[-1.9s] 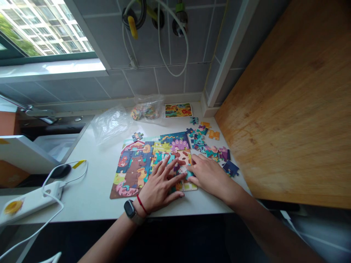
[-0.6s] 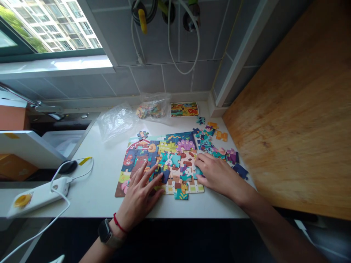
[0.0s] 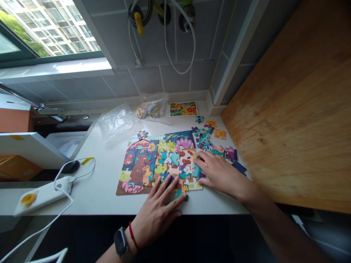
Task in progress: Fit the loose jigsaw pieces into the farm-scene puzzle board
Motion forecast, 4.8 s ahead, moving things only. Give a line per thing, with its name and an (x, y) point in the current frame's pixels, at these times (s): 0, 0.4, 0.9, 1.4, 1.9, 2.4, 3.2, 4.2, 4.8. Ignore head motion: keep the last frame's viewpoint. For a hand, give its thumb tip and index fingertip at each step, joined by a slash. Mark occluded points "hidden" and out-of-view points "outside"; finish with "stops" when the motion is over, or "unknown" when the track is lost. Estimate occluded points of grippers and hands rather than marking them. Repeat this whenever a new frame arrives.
dark blue corner jigsaw piece: (169, 179) (171, 190) (169, 184) (168, 189) (167, 194) (166, 200) hidden hidden hidden
teal and orange jigsaw piece with yellow plant: (182, 192) (182, 201) (182, 192) (182, 203) (177, 208) (177, 214) (149, 169) hidden (146, 178)
turquoise and purple jigsaw piece: (196, 172) (196, 172) (196, 172) (196, 172) (196, 172) (196, 172) (197, 161) (183, 170) (177, 173)
left hand: (177, 209)/(186, 194) (178, 206)/(183, 203) (174, 197)/(179, 192) (177, 213)/(190, 206) (166, 220)/(181, 211) (165, 229)/(179, 219) (146, 180)/(152, 168) (164, 164)/(168, 157) (157, 154)/(166, 155)
right hand: (200, 176)/(194, 163) (201, 175)/(196, 167) (200, 174)/(192, 163) (198, 174)/(187, 161) (199, 172)/(190, 162) (193, 168)/(181, 160) (194, 155)/(189, 155) (182, 165)/(182, 165) (178, 170)/(183, 170)

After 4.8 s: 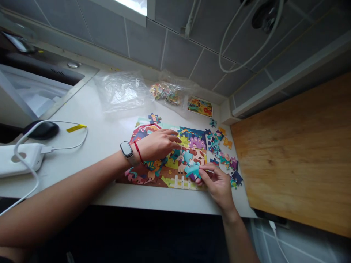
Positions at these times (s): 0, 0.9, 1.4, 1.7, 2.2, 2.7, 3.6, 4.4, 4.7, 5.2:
turquoise and purple jigsaw piece: (193, 172) (174, 168) (173, 167) (173, 166) (172, 165) (173, 167) (171, 168) (178, 173) stops
left hand: (174, 147)/(183, 151) (175, 154)/(177, 158) (172, 154)/(179, 158) (172, 154)/(180, 158) (173, 155)/(180, 158) (173, 154)/(181, 157) (177, 156)/(180, 157) (179, 160)/(181, 156) (179, 157)/(180, 156) (178, 155)/(180, 156)
right hand: (200, 171)/(199, 171) (176, 175)/(176, 172) (172, 176)/(171, 167) (171, 175)/(170, 167) (171, 175)/(169, 167) (184, 183)/(180, 173) (166, 171)/(176, 161) (231, 179)/(229, 171) (221, 167)/(223, 151) (236, 149)/(239, 137)

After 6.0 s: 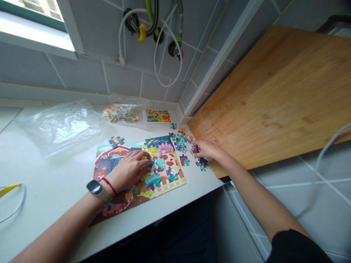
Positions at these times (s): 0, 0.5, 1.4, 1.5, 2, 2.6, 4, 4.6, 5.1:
turquoise and purple jigsaw piece: (153, 181) (152, 181) (151, 180) (153, 179) (161, 180) stops
blue jigsaw piece with orange and pink marks: (116, 141) (116, 141) (119, 142) (120, 142) (123, 144) (142, 163) (136, 166) (133, 162) (133, 162)
left hand: (150, 166)/(153, 165) (150, 166)/(153, 164) (120, 143)/(124, 141) (119, 142)/(124, 141) (120, 142)/(129, 139) (140, 161)/(143, 153) (133, 157)/(136, 149) (132, 153)/(135, 148) (112, 133)/(118, 132)
right hand: (198, 155)/(192, 145) (179, 150)/(176, 144) (155, 187)/(148, 174) (158, 185)/(151, 174) (166, 181)/(159, 174) (145, 168)/(142, 158) (143, 160)/(146, 156) (162, 167)/(159, 168) (164, 171)/(159, 172)

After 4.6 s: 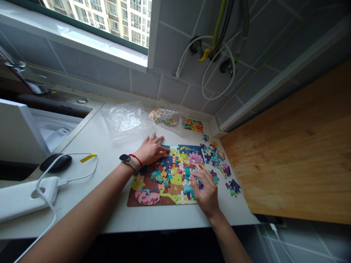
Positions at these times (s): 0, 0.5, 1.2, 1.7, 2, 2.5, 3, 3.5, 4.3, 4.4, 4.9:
dark blue corner jigsaw piece: (150, 169) (150, 169) (150, 169) (152, 180) (152, 184) stops
teal and orange jigsaw piece with yellow plant: (159, 175) (159, 175) (159, 175) (157, 182) (162, 180) (167, 184) (168, 186) (169, 188) (171, 199) (169, 201) (170, 202)
left hand: (166, 155)/(168, 150) (158, 133)/(159, 133) (152, 195)/(160, 178) (152, 200)/(160, 190) (154, 200)/(158, 191) (149, 195)/(156, 187) (149, 195)/(153, 186) (148, 193)/(151, 185) stops
right hand: (193, 177)/(190, 177) (195, 182)/(190, 181) (186, 205)/(182, 200) (157, 196)/(165, 181) (173, 184)/(173, 170) (178, 191)/(175, 182) (178, 193)/(173, 184) (178, 193)/(173, 187) (179, 202)/(172, 196) (178, 205)/(171, 198) (179, 208)/(170, 193)

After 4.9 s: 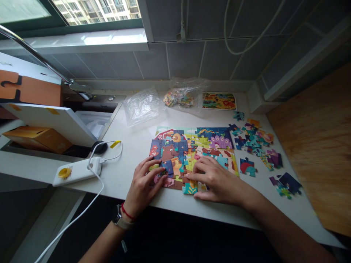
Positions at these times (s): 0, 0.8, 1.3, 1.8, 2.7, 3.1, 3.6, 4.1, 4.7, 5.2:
dark blue corner jigsaw piece: (166, 169) (166, 168) (167, 168) (166, 167) (150, 173) (144, 171) (137, 169) stops
teal and orange jigsaw piece with yellow plant: (190, 187) (192, 186) (191, 164) (189, 164) (180, 186) (174, 188) (172, 188) (172, 188) (178, 183) (178, 183)
left hand: (162, 175)/(165, 170) (162, 175)/(165, 169) (162, 175)/(165, 169) (161, 174)/(162, 170) (146, 182)/(151, 177) (145, 181)/(151, 175) (156, 183)/(163, 178) (157, 184)/(163, 179) (159, 187)/(165, 176) (159, 185)/(165, 172)
right hand: (195, 195)/(185, 179) (197, 191)/(188, 174) (196, 169)/(189, 159) (195, 168)/(188, 157) (183, 191)/(176, 183) (173, 196)/(169, 188) (174, 194)/(167, 185) (172, 195)/(164, 186) (184, 193)/(180, 181) (182, 189)/(179, 182)

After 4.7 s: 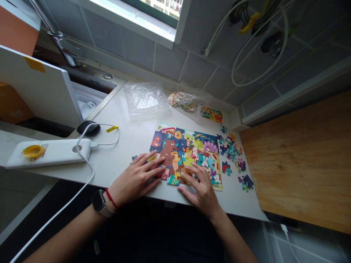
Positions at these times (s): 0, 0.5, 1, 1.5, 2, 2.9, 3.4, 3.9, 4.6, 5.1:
dark blue corner jigsaw piece: (136, 159) (136, 159) (136, 159) (136, 159) (136, 159) (141, 161) (142, 161) (140, 159) (140, 151) (140, 151)
light teal patterned jigsaw piece: hidden hidden hidden hidden hidden (242, 157) (242, 157) (242, 157) (239, 155) (248, 162)
left hand: (158, 179)/(166, 169) (158, 177)/(166, 166) (158, 177)/(165, 168) (158, 177)/(165, 169) (158, 178)/(164, 169) (140, 167)/(143, 154) (140, 168)/(144, 164) (140, 169)/(142, 161) (140, 169)/(143, 154) (140, 168)/(141, 154)
right hand: (181, 185)/(180, 174) (181, 181)/(179, 175) (183, 182)/(181, 174) (184, 182)/(181, 174) (181, 183)/(178, 175) (206, 171)/(198, 173) (209, 182)/(201, 186) (228, 193)/(226, 183) (228, 156)/(231, 150) (240, 165)/(240, 156)

